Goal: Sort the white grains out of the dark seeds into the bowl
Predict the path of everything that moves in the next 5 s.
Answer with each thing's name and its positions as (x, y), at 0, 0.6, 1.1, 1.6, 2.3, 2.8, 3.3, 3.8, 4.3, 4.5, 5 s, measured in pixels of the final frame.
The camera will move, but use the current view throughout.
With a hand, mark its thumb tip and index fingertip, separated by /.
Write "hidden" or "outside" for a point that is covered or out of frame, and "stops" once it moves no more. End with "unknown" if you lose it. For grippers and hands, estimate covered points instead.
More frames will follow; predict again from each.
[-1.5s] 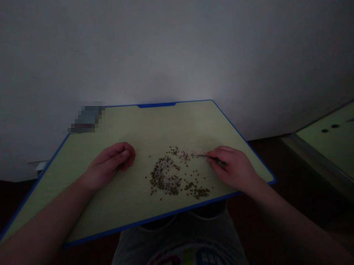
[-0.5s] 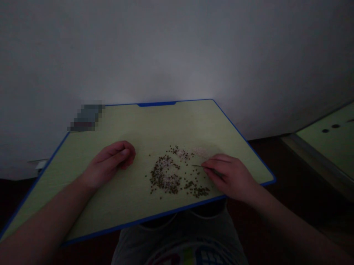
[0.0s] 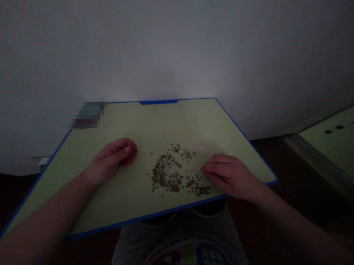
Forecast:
small metal scraper: (201, 171) (195, 173) (207, 160) (205, 153) (203, 153) (203, 157) (204, 160) (204, 167) (204, 163) (202, 156) (200, 158)
right hand: (207, 173)/(200, 173) (202, 175)/(194, 174) (212, 164)/(206, 162) (210, 156)/(203, 154) (207, 156)/(200, 154) (207, 159)/(201, 157) (210, 162)/(204, 160) (208, 171)/(202, 168) (210, 166)/(203, 163) (207, 160)/(200, 157) (206, 162)/(199, 160)

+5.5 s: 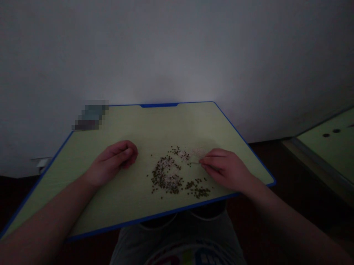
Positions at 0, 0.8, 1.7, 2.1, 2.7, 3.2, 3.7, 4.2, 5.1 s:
small metal scraper: (199, 163) (199, 165) (198, 166) (195, 170) (203, 162) (197, 164) (196, 166) (195, 167) (196, 173)
right hand: (205, 164)/(198, 164) (205, 167)/(198, 166) (206, 169)/(200, 168) (202, 176)/(195, 173) (205, 166)/(199, 164) (202, 166)/(195, 165) (202, 168)/(195, 168) (203, 169)/(195, 170) (203, 177)/(196, 176)

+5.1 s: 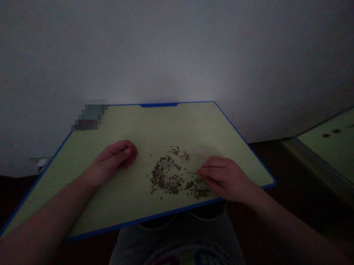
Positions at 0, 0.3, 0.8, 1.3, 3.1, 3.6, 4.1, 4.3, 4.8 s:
small metal scraper: (196, 174) (194, 172) (193, 168) (196, 173) (194, 165) (189, 163) (207, 163) (225, 163) (211, 168)
dark bowl with a light rim: (158, 222) (158, 222) (158, 222) (158, 222) (158, 222) (158, 222) (158, 222) (157, 222) (156, 229)
right hand: (203, 177)/(196, 176) (200, 177)/(193, 174) (199, 171)/(193, 170) (204, 176)/(196, 177) (199, 168)/(193, 167) (194, 165)/(187, 163) (212, 166)/(205, 163) (231, 167)/(225, 162) (216, 171)/(211, 165)

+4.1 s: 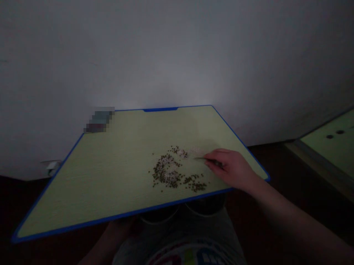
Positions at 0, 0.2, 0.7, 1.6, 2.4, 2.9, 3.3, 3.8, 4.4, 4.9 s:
small metal scraper: (203, 159) (220, 159) (208, 165) (211, 167) (196, 172) (206, 172) (218, 156) (213, 156) (196, 160) (192, 167)
dark bowl with a light rim: (159, 216) (158, 215) (158, 221) (186, 225) (187, 226) (187, 225) (187, 223) (187, 221) (186, 222) (185, 223)
small pile of dark seeds: (195, 183) (195, 183) (195, 183) (195, 183) (192, 187) (186, 193) stops
left hand: (140, 208)/(137, 222) (143, 206)/(144, 210) (135, 216)/(137, 212) (162, 221)/(166, 227) (165, 223)/(171, 228) (166, 221)/(172, 228) (164, 219)/(168, 225) (163, 217)/(168, 224) (164, 218)/(168, 225) (163, 218)/(171, 222)
right hand: (207, 161)/(201, 159) (226, 162)/(221, 159) (212, 166)/(208, 162) (215, 170)/(210, 164) (201, 174)/(194, 172) (212, 175)/(205, 170) (222, 158)/(219, 154) (217, 158)/(213, 154) (201, 162)/(195, 158) (197, 169)/(192, 166)

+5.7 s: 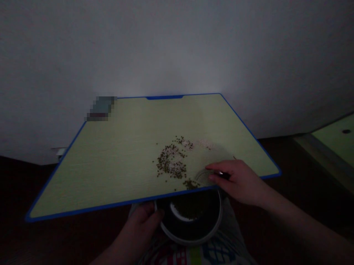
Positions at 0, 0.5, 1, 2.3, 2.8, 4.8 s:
small metal scraper: (205, 174) (195, 176) (183, 179) (174, 181) (169, 186) (215, 145)
dark bowl with a light rim: (190, 215) (188, 217) (185, 218) (178, 220) (178, 220) (185, 214)
small pile of dark seeds: (191, 184) (187, 186) (178, 190) hidden hidden hidden
left hand: (169, 209)/(175, 217) (167, 210)/(173, 219) (162, 211)/(168, 221) (155, 213)/(159, 222) (155, 215)/(156, 224) (165, 205)/(168, 209)
right hand: (210, 176)/(202, 170) (202, 177)/(194, 173) (191, 179)/(182, 176) (181, 182)/(173, 179) (174, 188)/(167, 183) (220, 147)/(216, 144)

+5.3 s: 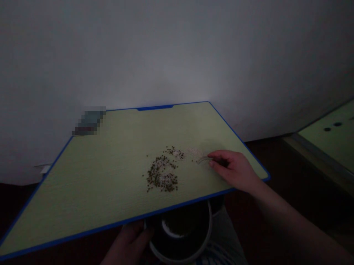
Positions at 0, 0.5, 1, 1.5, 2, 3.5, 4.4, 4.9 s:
small metal scraper: (205, 159) (207, 156) (201, 160) (208, 160) (202, 156) (190, 168) (188, 176) (191, 171)
right hand: (210, 162)/(206, 158) (211, 159)/(208, 156) (205, 163)/(201, 159) (212, 158)/(210, 155) (205, 159)/(202, 157) (196, 170)/(189, 168) (195, 177)/(187, 176) (197, 172)/(190, 170)

